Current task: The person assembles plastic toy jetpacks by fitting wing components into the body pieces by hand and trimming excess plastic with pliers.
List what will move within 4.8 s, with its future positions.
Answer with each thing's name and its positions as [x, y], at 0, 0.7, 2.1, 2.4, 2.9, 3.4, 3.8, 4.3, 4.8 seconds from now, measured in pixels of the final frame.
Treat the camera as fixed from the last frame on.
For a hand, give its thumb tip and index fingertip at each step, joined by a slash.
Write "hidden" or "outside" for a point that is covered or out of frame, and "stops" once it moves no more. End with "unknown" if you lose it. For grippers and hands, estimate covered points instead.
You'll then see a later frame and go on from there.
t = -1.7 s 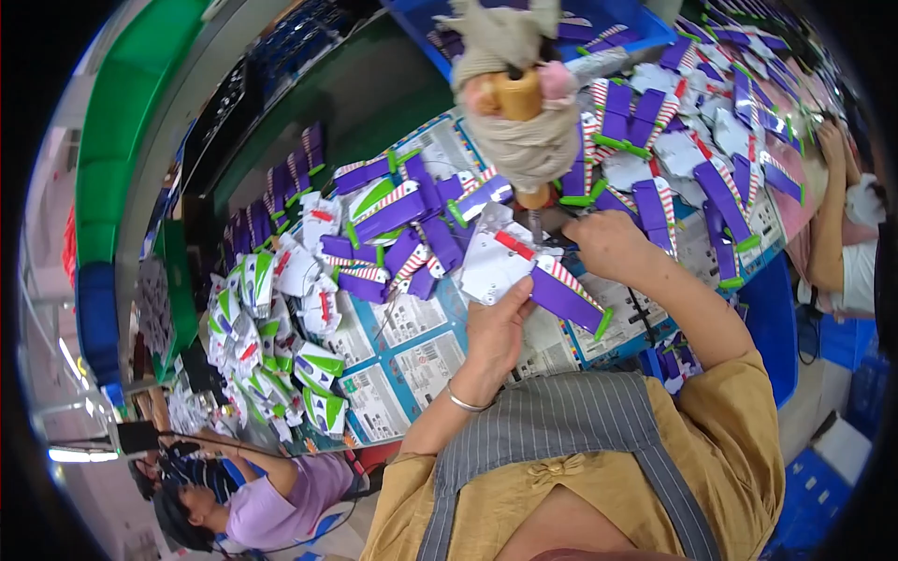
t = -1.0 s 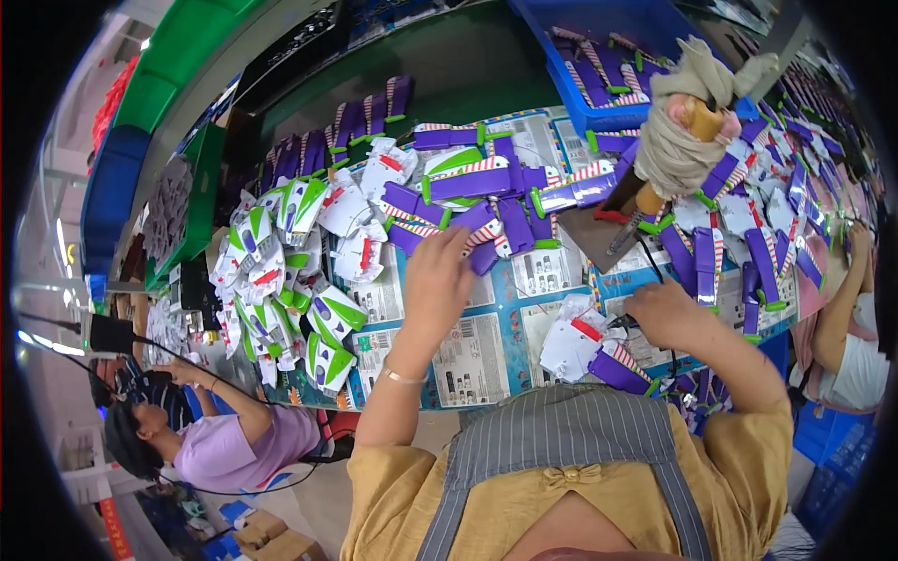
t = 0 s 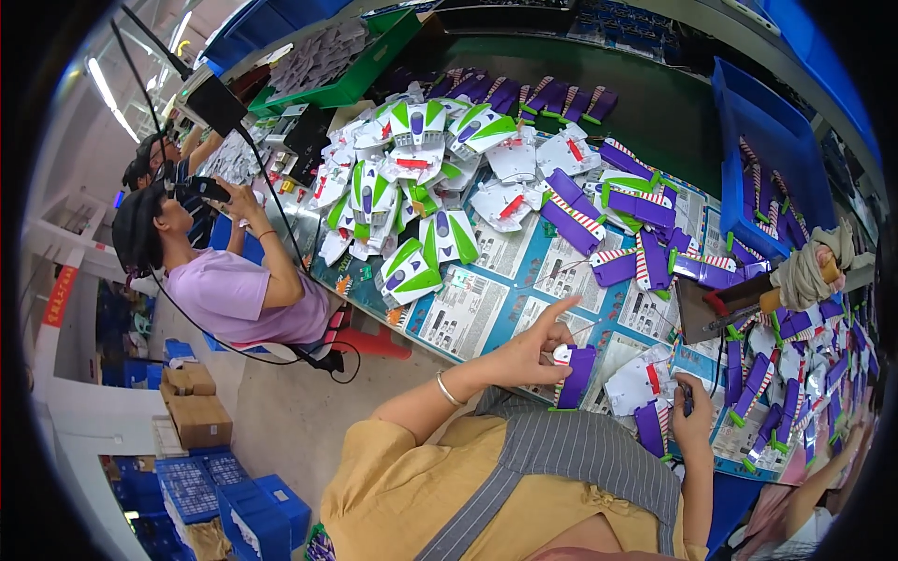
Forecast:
white jetpack body with purple wing: [641, 381] [633, 386] [635, 398] [645, 390] [641, 392] [648, 378] [666, 350] stops
purple wing with striped edge: [574, 376] [571, 376] [603, 366] [615, 340] [624, 330] [634, 311] [660, 283] stops
dark-handled pliers: [686, 397] [658, 386] [657, 381] [675, 383] [681, 370] [677, 359] [692, 340] stops
left hand: [569, 372]/[585, 328] [559, 373]/[572, 350] [613, 366]/[615, 355] [601, 358]/[604, 353] [637, 362]/[644, 360] [649, 340]/[652, 339] [667, 305]/[674, 314] stops
right hand: [679, 394]/[680, 379] [657, 405]/[664, 371] [660, 398]/[659, 375] [668, 393]/[669, 374] [699, 383]/[701, 373] [692, 374]/[691, 366] [698, 364]/[697, 350] stops

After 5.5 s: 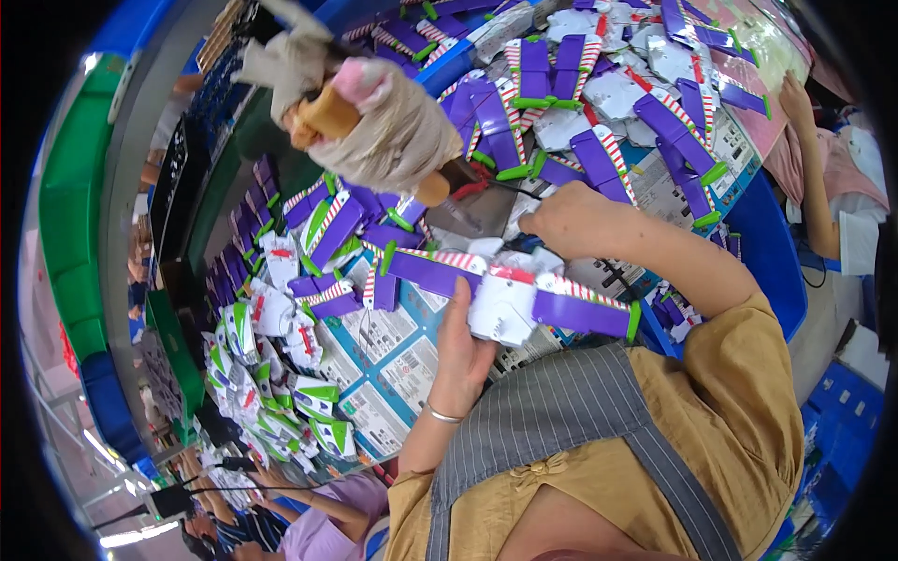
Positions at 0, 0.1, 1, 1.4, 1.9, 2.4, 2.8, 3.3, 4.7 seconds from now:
white jetpack body with purple wing: [505, 303] [518, 329] [529, 346] [512, 339] hidden hidden hidden hidden hidden
purple wing with striped edge: [429, 269] [450, 298] [447, 335] [427, 337] hidden hidden hidden hidden hidden
dark-handled pliers: [525, 241] [528, 270] [532, 296] [563, 258] hidden hidden hidden hidden hidden
white jetpack body with red bar: hidden hidden hidden hidden hidden [303, 423] [303, 423] [303, 423] [428, 348]
left hand: [458, 281]/[480, 267] [474, 314]/[493, 297] [504, 338]/[493, 306] [492, 335]/[478, 300] [505, 551]/outside outside outside outside [439, 374]/[433, 358]
right hand: [550, 236]/[541, 230] [556, 258]/[551, 251] [568, 282]/[562, 272] [568, 273]/[561, 249] [726, 95]/[739, 75] [678, 31]/[674, 11] [673, 108]/[658, 81] [705, 102]/[682, 71] [576, 199]/[557, 173]

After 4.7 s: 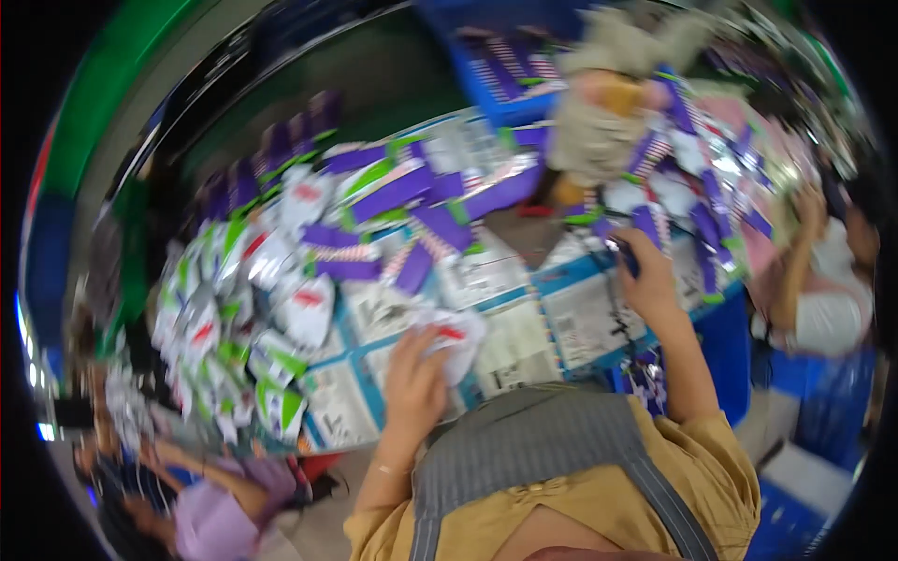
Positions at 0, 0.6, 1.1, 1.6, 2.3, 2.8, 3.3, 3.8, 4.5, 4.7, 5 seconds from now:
dark-handled pliers: hidden hidden hidden [627, 329] [574, 345] [562, 360] [567, 337] [572, 330] [581, 324] [571, 326] [567, 320]
white jetpack body with red bar: [449, 341] [495, 332] [491, 331] [480, 339] [502, 331] [514, 344] [515, 347] [518, 341] [527, 343] [525, 342] [518, 334]
purple wing with striped edge: hidden [602, 188] [672, 291] [592, 364] [556, 330] [560, 349] [558, 358] [563, 353] [570, 356] [568, 356] [567, 348]
left hand: [440, 372]/[446, 354] [501, 373]/[504, 340] [524, 362]/[529, 334] [545, 348]/[553, 318] [494, 331]/[457, 290] [507, 342]/[486, 297] [514, 342]/[498, 293] [512, 341]/[506, 296] [523, 339]/[505, 292] [521, 338]/[504, 292] [509, 335]/[498, 292]
right hand: [624, 261]/[622, 235] [583, 200]/[602, 162] [686, 311]/[693, 253] [600, 344]/[600, 324] [578, 347]/[567, 335] [567, 347]/[563, 341] [554, 349]/[550, 324] [558, 345]/[550, 320] [562, 347]/[559, 319] [559, 345]/[557, 314] [557, 334]/[557, 306]

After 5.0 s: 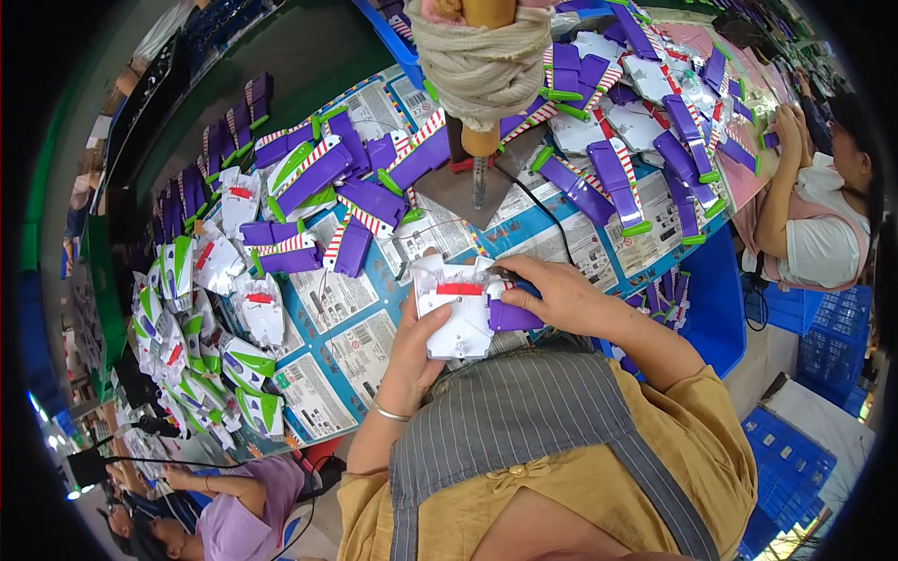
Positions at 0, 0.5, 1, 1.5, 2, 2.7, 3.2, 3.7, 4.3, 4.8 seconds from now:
dark-handled pliers: [514, 279] [509, 248] [496, 236] [491, 208] [488, 211] [491, 213] [524, 278] [491, 288] [500, 274] [491, 289]
white jetpack body with red bar: [456, 306] [431, 274] [434, 260] [431, 226] [431, 227] [432, 234] [480, 318] [480, 318] [483, 319] [480, 327]
purple wing with striped edge: [515, 311] [504, 294] [509, 290] [510, 264] [511, 262] [511, 265] [548, 330] stops
purple wing with striped edge: [370, 205] [370, 205] [370, 205] [370, 205] [370, 205] [370, 205] [373, 205] [312, 247] [431, 335] [432, 322]
left hand: [448, 307]/[435, 261] [457, 290]/[443, 264] [463, 283]/[440, 257] [454, 249]/[440, 224] [457, 252]/[436, 226] [459, 256]/[438, 231] [377, 258]/[378, 219] [287, 274]/[261, 276] [411, 315]/[418, 314] [430, 309]/[427, 297]
right hand: [504, 296]/[502, 265] [534, 262]/[529, 242] [533, 234]/[525, 222] [523, 210]/[513, 203] [519, 213]/[508, 204] [520, 216]/[511, 206] [550, 272]/[553, 269] [518, 290]/[470, 246] [516, 292]/[494, 265] [518, 291]/[479, 271]

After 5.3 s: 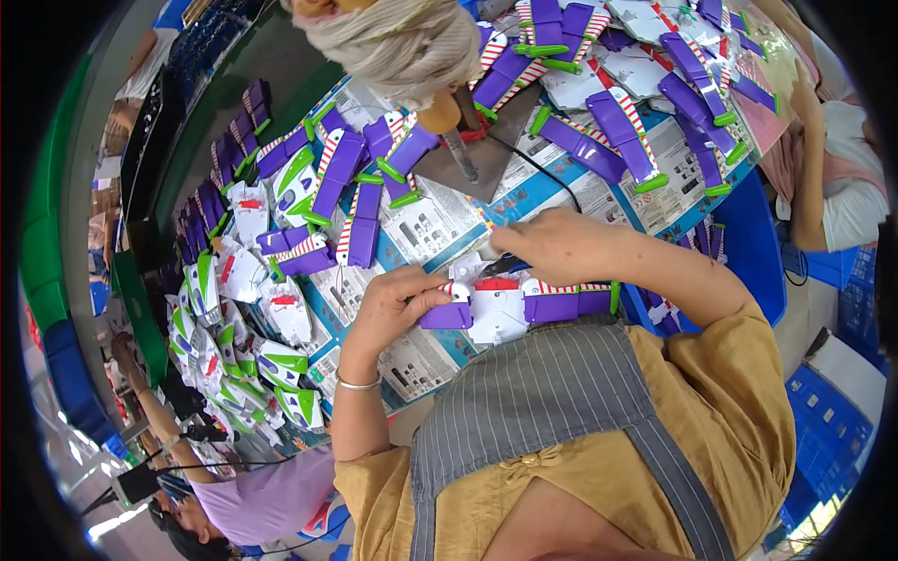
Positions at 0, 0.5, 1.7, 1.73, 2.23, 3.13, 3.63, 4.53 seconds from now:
dark-handled pliers: [505, 264] [508, 263] [527, 234] [526, 228] [508, 227] [491, 181] [495, 182] [529, 236]
white jetpack body with red bar: [497, 306] [495, 305] [498, 288] [500, 288] [500, 283] [478, 234] [475, 237] [647, 17]
purple wing with striped edge: [570, 300] [568, 301] [568, 301] [567, 301] [571, 297] [568, 256] [566, 258] [697, 73]
purple wing with striped edge: [446, 309] [441, 307] [422, 257] [422, 258] [420, 249] [404, 191] [401, 194] outside
left hand: [447, 300]/[444, 283] [450, 294]/[440, 283] [460, 261]/[473, 246] [463, 262]/[475, 247] [460, 254]/[469, 239] [417, 206]/[443, 192] [420, 208]/[443, 193] [367, 262]/[372, 253]
right hand: [529, 262]/[512, 244] [530, 264]/[509, 247] [553, 237]/[536, 221] [552, 232]/[535, 217] [536, 215]/[530, 207] [513, 191]/[512, 179] [512, 193]/[510, 180] [572, 228]/[564, 216]

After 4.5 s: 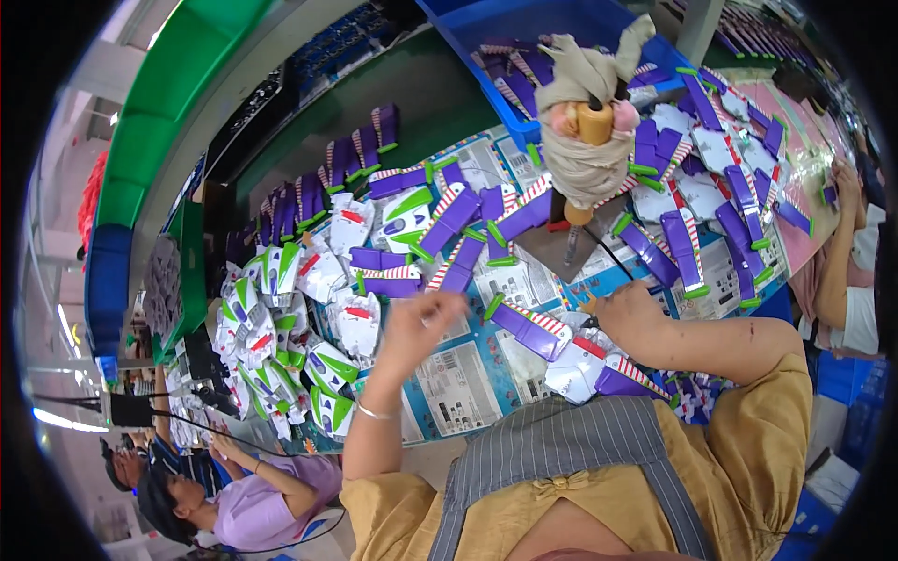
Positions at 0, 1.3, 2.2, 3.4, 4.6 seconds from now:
dark-handled pliers: [591, 321] [792, 168] hidden [591, 362] [585, 365]
white jetpack body with green trim: [407, 220] [511, 348] [509, 341] [537, 354] [525, 362]
purple wing with striped edge: [647, 250] [647, 250] [651, 241] [596, 392] [573, 362]
left hand: [459, 304]/[464, 298] [525, 389]/[534, 379] [535, 379]/[539, 357] [577, 393]/[591, 379] [529, 367]/[503, 313]
right hand: [628, 322]/[623, 311] [783, 165]/[784, 170] [658, 270]/[655, 256] [588, 380]/[568, 366] [586, 360]/[578, 353]

